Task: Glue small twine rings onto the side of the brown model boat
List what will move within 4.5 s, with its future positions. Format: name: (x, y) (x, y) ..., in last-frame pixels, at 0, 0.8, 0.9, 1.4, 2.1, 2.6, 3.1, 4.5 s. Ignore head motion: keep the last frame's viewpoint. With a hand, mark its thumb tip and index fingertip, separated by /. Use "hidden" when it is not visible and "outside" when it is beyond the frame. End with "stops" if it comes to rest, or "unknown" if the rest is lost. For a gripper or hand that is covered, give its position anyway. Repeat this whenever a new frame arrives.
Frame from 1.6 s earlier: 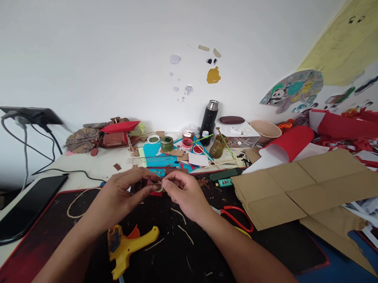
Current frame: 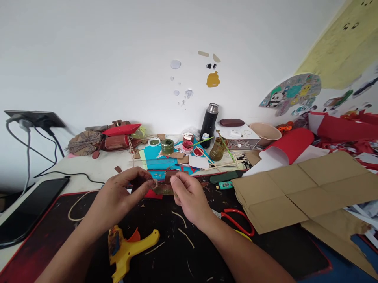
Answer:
left hand: (155, 180)/(151, 184) (159, 183)/(157, 187) (159, 183)/(157, 188) (160, 185)/(158, 188) (161, 187)/(160, 185) (159, 186)/(158, 187) (157, 182)/(155, 184) (160, 184)/(157, 188)
right hand: (169, 175)/(174, 190) (159, 189)/(161, 184) (160, 189)/(161, 184) (163, 188)/(162, 187) (163, 187)/(164, 186) (161, 187)/(163, 186) (160, 188)/(162, 186) (160, 189)/(162, 190)

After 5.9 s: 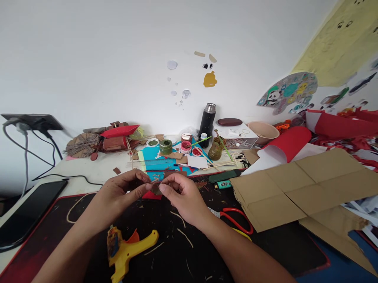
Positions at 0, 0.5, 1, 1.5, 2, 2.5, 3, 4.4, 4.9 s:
small twine ring: (155, 186) (158, 185) (157, 188) (157, 191) (156, 192) (155, 193) (156, 191) (158, 191) (148, 182)
left hand: (156, 183)/(150, 186) (159, 190)/(155, 191) (157, 187)/(153, 187) (156, 188)/(155, 185) (154, 188)/(160, 186) (154, 188)/(157, 190) (155, 187)/(155, 187) (155, 188)/(155, 190) (148, 180)/(145, 180)
right hand: (156, 186)/(159, 188) (156, 188)/(159, 188) (153, 189)/(161, 190) (153, 192)/(159, 192) (152, 195)/(159, 195) (150, 195)/(159, 196) (152, 189)/(158, 190) (155, 188)/(161, 191) (143, 216)/(147, 212)

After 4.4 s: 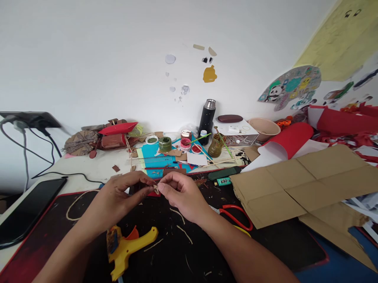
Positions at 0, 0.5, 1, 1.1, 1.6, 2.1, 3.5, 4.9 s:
small twine ring: (157, 189) (147, 179) (135, 172) (135, 171) (128, 169) (128, 166) (136, 172) (136, 174)
yellow hot glue gun: (124, 248) (124, 248) (125, 247) (125, 248) (124, 243) (150, 209) (164, 175) (163, 175)
left hand: (153, 186)/(153, 187) (146, 178)/(143, 177) (137, 173)/(133, 174) (136, 173)/(132, 174) (128, 170)/(126, 170) (128, 166)/(126, 169) (135, 170)/(134, 173) (135, 174)/(134, 175)
right hand: (153, 185)/(159, 188) (142, 214)/(145, 210) (133, 268)/(139, 234) (132, 266)/(138, 235) (130, 253)/(134, 237) (147, 223)/(156, 217) (158, 180)/(171, 201) (157, 181)/(172, 201)

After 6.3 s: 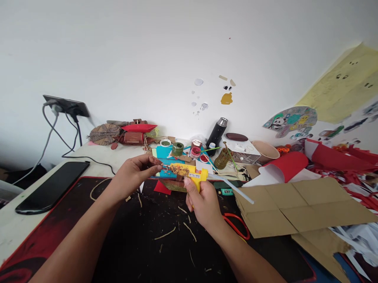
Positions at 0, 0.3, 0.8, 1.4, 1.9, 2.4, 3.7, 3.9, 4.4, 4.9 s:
small twine ring: (164, 167) (163, 167) (161, 164) (151, 157) (161, 165) (174, 175) (174, 179) (174, 180) stops
yellow hot glue gun: (188, 173) (188, 172) (189, 173) (140, 236) (134, 240) stops
left hand: (167, 166)/(159, 169) (166, 166)/(160, 168) (162, 162)/(156, 164) (154, 158)/(145, 158) (162, 163)/(156, 165) (171, 175)/(170, 177) (172, 177)/(173, 178) (172, 178)/(174, 175) (173, 180)/(175, 180) (174, 179)/(174, 181)
right hand: (184, 176)/(190, 197) (183, 175)/(191, 195) (184, 177)/(187, 192) (140, 249)/(144, 227) (172, 181)/(169, 187) (178, 173)/(176, 179) (175, 180)/(175, 183) stops

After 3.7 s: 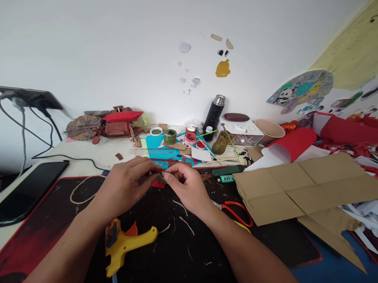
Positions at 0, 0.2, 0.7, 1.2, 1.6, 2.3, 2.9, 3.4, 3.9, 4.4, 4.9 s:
left hand: (158, 171)/(161, 172) (159, 172)/(163, 168) (160, 175)/(164, 175) (161, 174)/(162, 176) (160, 173)/(160, 174) (163, 174)/(162, 176) (164, 174)/(165, 171) (163, 174)/(162, 177) (163, 173)/(161, 176) (166, 175)/(163, 177) (165, 171)/(160, 171)

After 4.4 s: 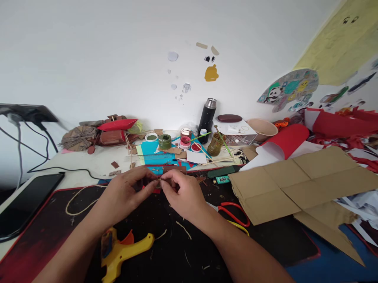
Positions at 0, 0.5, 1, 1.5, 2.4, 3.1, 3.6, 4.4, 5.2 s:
small twine ring: (159, 182) (160, 182) (176, 188) (172, 193) (162, 194) (111, 173) (92, 176) (91, 181) (109, 181)
yellow hot glue gun: (119, 252) (119, 252) (119, 252) (119, 252) (119, 252) (118, 252) (120, 239) (132, 191) (149, 191)
left hand: (159, 180)/(157, 182) (157, 177)/(154, 177) (160, 180)/(158, 179) (163, 187)/(162, 187) (159, 193)/(159, 194) (109, 170)/(112, 170) (87, 173)/(93, 175) (87, 173)/(95, 174) (105, 179)/(110, 181)
right hand: (161, 182)/(159, 181) (163, 178)/(162, 180) (178, 185)/(179, 190) (175, 189)/(176, 194) (165, 193)/(165, 194) outside/(127, 237) (120, 256)/(126, 244) (120, 201)/(127, 209) (134, 196)/(144, 219)

